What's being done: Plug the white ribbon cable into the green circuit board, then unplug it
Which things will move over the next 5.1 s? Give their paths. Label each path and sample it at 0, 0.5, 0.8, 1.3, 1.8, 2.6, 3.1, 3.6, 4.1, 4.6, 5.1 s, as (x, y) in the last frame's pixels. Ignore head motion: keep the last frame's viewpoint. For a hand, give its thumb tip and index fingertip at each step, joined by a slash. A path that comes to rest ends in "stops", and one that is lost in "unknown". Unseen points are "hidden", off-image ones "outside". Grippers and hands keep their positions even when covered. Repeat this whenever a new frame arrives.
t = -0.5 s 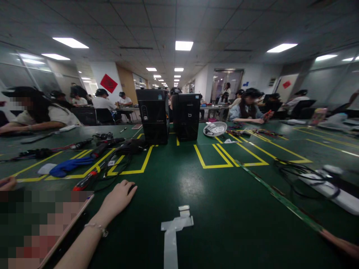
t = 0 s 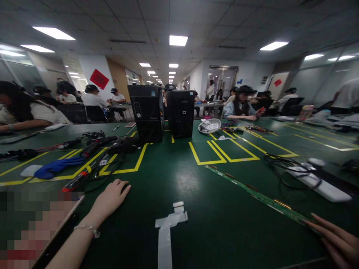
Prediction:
white ribbon cable: (165, 232) (165, 232) (165, 232) (165, 232) (165, 232) (183, 206) (176, 206) (183, 209) stops
long green circuit board: hidden (246, 193) (230, 189) (190, 186) (170, 190) (160, 191) (161, 191) (161, 195) stops
left hand: (129, 186)/(127, 184) (130, 186)/(127, 184) (130, 186)/(128, 184) (130, 185)/(128, 184) (130, 185)/(129, 185) (192, 228)/(191, 211) (190, 230)/(188, 205) (192, 242)/(191, 215) (192, 244)/(190, 214) (192, 239)/(190, 212) (191, 236)/(189, 210)

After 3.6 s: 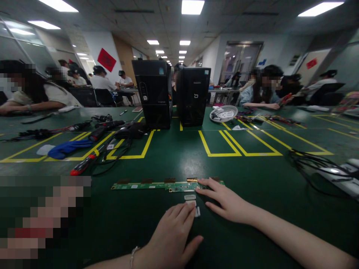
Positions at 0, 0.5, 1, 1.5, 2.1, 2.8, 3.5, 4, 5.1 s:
white ribbon cable: (190, 202) (189, 203) (189, 201) (189, 201) (189, 200) (188, 200) (188, 200) (178, 208) (192, 207)
left hand: (200, 239)/(199, 210) (200, 241)/(198, 209) (199, 237)/(198, 207) (198, 233)/(197, 205) (199, 235)/(196, 204) (200, 237)/(197, 204) (201, 242)/(196, 206) (204, 242)/(196, 205) (195, 223)/(197, 204)

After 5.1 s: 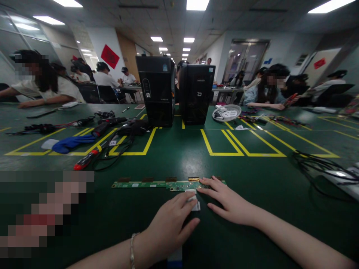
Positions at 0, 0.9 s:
white ribbon cable: (192, 205) (176, 222)
left hand: (196, 220)/(198, 201) (136, 167)/(135, 165)

